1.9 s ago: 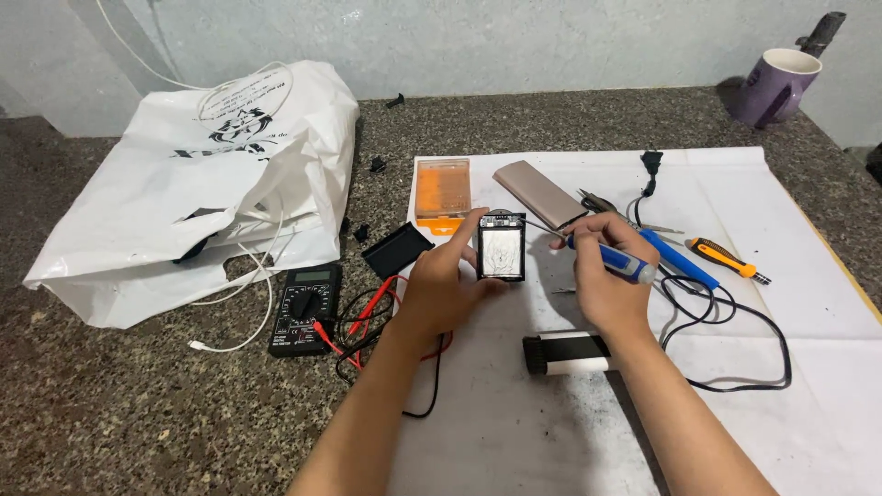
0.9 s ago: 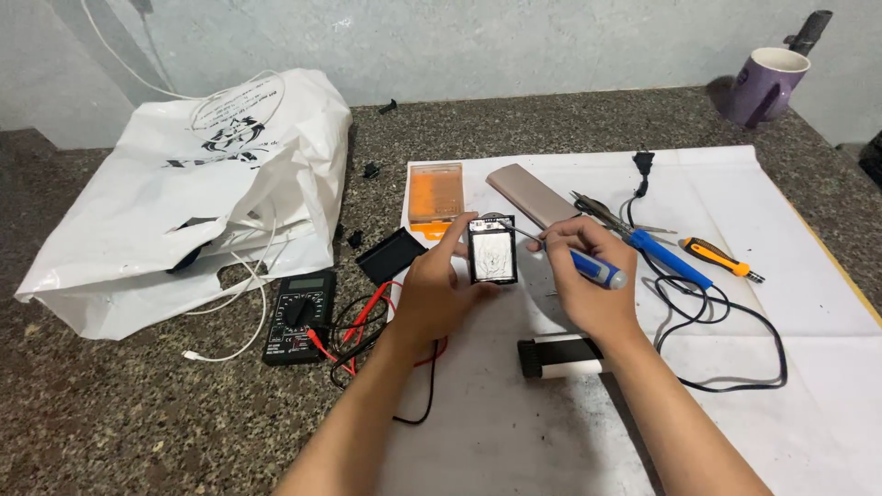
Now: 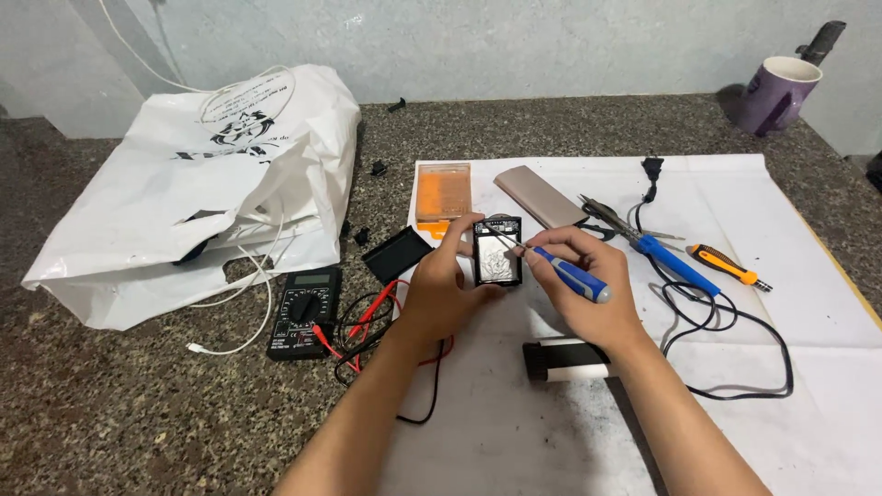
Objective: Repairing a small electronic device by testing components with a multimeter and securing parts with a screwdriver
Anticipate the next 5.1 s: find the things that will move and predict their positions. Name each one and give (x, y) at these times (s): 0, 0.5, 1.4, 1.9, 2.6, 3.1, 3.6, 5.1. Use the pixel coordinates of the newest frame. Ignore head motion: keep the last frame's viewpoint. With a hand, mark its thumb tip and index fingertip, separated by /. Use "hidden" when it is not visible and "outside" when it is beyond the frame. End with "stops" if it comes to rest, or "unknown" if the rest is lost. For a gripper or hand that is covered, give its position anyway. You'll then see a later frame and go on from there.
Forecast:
small black opened device with silver battery: (498, 252) (496, 252) (497, 252) (496, 253) (498, 257) (501, 262) (499, 272) (493, 271)
blue-handled screwdriver: (562, 269) (561, 269) (582, 265) (581, 264) (591, 254) (574, 251) (567, 260) (582, 263)
left hand: (500, 290)/(482, 220) (498, 293)/(463, 214) (496, 291)/(473, 225) (495, 290)/(471, 214) (500, 297)/(485, 222) (490, 254)/(489, 230) (489, 246)/(484, 240) (475, 244)/(475, 244)
right hand: (528, 255)/(526, 245) (527, 255)/(523, 247) (545, 246)/(537, 246) (552, 238)/(538, 241) (549, 228)/(570, 233) (526, 242)/(549, 236) (518, 248)/(537, 245) (545, 237)/(542, 249)

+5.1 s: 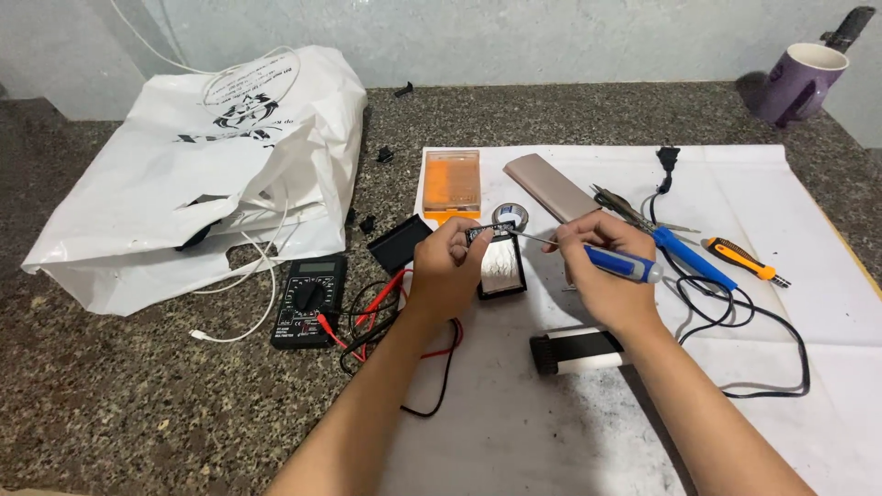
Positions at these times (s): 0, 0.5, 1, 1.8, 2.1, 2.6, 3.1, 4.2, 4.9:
right hand: (557, 228)/(553, 241) (559, 227)/(554, 242) (557, 229)/(551, 246) (556, 229)/(549, 243) (555, 230)/(548, 241) (550, 230)/(545, 245) (551, 230)/(543, 242) (546, 237)/(557, 232) (575, 228)/(575, 234)

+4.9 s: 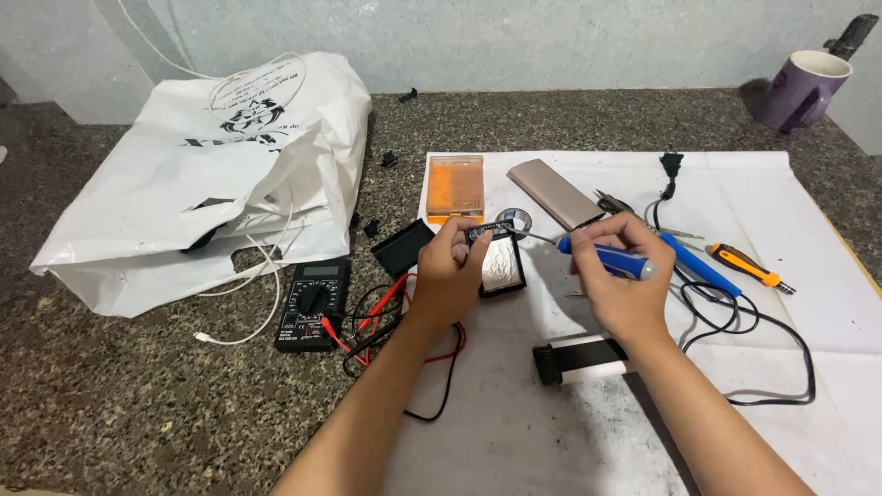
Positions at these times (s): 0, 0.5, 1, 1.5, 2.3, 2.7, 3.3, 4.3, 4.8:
blue-handled screwdriver: (593, 254) (597, 245) (594, 239) (597, 234) (597, 234) (580, 240) (585, 238) (586, 241) (614, 233)
right hand: (578, 233)/(578, 238) (570, 229)/(582, 230) (581, 223)/(603, 230) (591, 217)/(604, 226) (590, 214)/(601, 223) (574, 224)/(585, 227) (582, 221)/(593, 225) (584, 221)/(594, 231) (625, 207)/(642, 218)

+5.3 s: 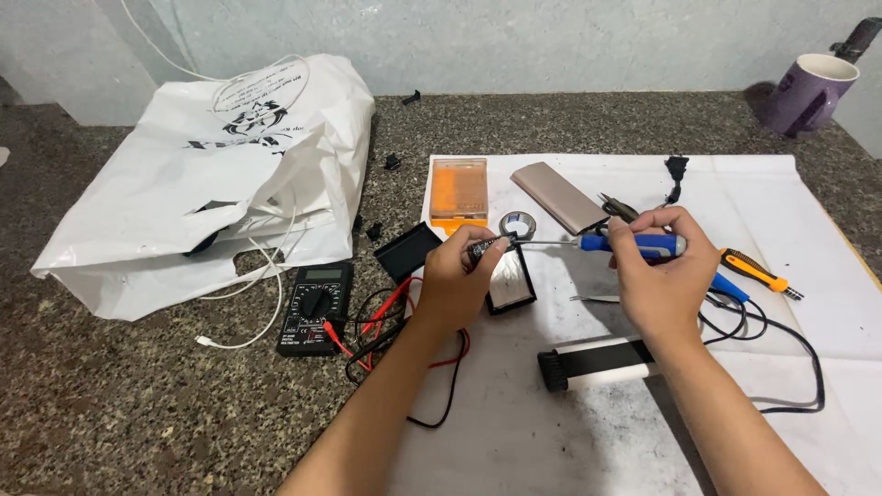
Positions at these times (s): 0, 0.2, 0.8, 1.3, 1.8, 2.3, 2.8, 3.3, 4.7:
small black opened device with silver battery: (507, 276) (508, 276) (511, 275) (519, 292) (521, 291) (523, 291) (524, 291) (526, 295) (515, 286)
blue-handled screwdriver: (611, 244) (621, 241) (663, 245) (571, 261) (569, 259) (571, 259) (570, 259) (570, 259) (620, 242)
left hand: (503, 243)/(496, 252) (501, 242)/(494, 251) (500, 243)/(498, 246) (527, 262)/(517, 255) (525, 263)/(518, 254) (514, 263)/(515, 259) (517, 261)/(514, 258) (520, 267)/(516, 264) (511, 256)/(511, 256)
right hand: (616, 216)/(632, 236) (632, 217)/(656, 217) (665, 196)/(647, 210) (544, 266)/(549, 267) (550, 265)/(550, 269) (552, 266)/(553, 266) (549, 266)/(550, 263) (547, 276)/(552, 271) (621, 229)/(620, 229)

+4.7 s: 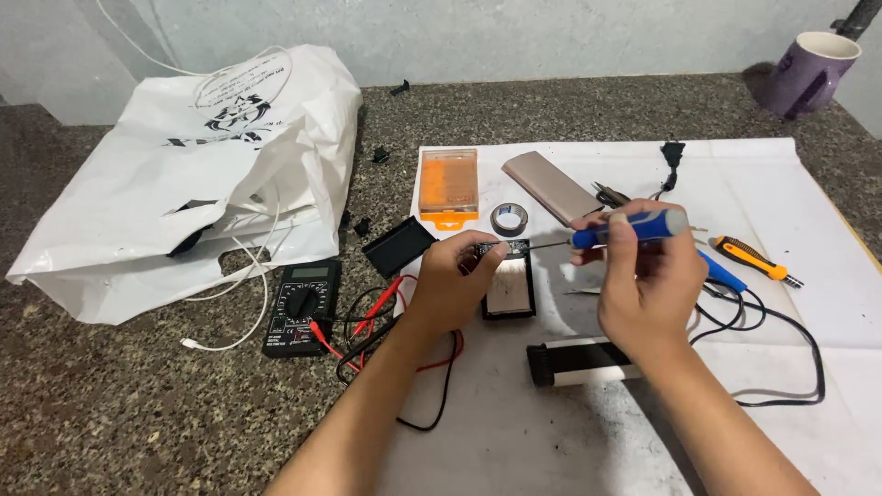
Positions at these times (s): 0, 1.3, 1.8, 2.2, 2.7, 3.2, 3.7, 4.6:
blue-handled screwdriver: (611, 233) (598, 235) (602, 241) (596, 238) (585, 253) (580, 245) (580, 251) (571, 254)
right hand: (612, 219)/(611, 219) (612, 222)/(614, 214) (612, 228)/(616, 221) (594, 222)/(602, 218) (601, 242)/(605, 235) (592, 231)/(601, 227) (593, 236)/(600, 229) (592, 239)/(600, 229)

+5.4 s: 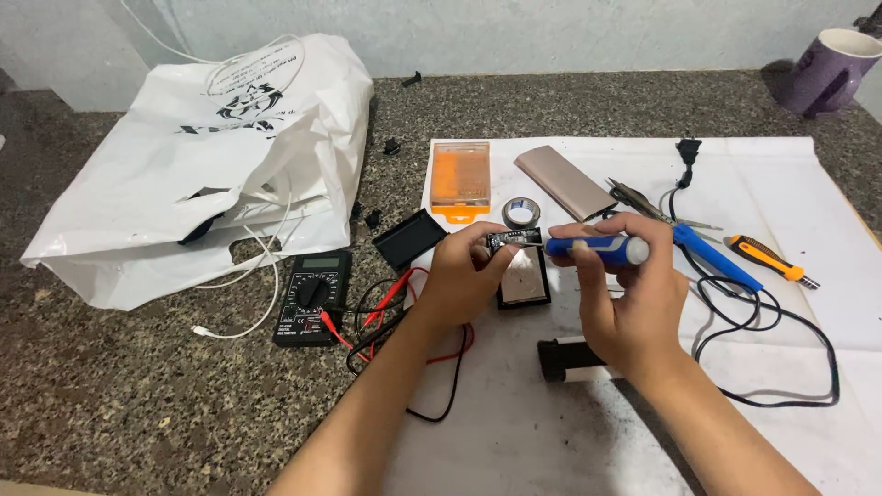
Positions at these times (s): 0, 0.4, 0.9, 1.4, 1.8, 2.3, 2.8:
small black opened device with silver battery: (522, 270) (523, 270) (521, 273) (538, 345) (520, 388) (519, 359) (519, 359)
blue-handled screwdriver: (582, 248) (590, 243) (635, 224) (546, 314) stops
black and white rectangular device: (582, 360) (582, 360) (582, 360) (582, 360) outside (721, 439) (674, 425)
black multimeter probe: (379, 332) (379, 332) (379, 332) (379, 332) (379, 332) (374, 348) (363, 394)
left hand: (510, 249)/(512, 235) (509, 249)/(511, 236) (514, 247)/(511, 241) (533, 315)/(538, 308) (515, 348)/(515, 335) (393, 363)/(374, 331) (384, 380)/(380, 357)
right hand: (580, 243)/(607, 228) (589, 236)/(612, 222) (615, 219)/(606, 202) (571, 341)/(565, 308) (637, 420)/(639, 432) (574, 400)/(576, 400) (393, 372)/(387, 363)

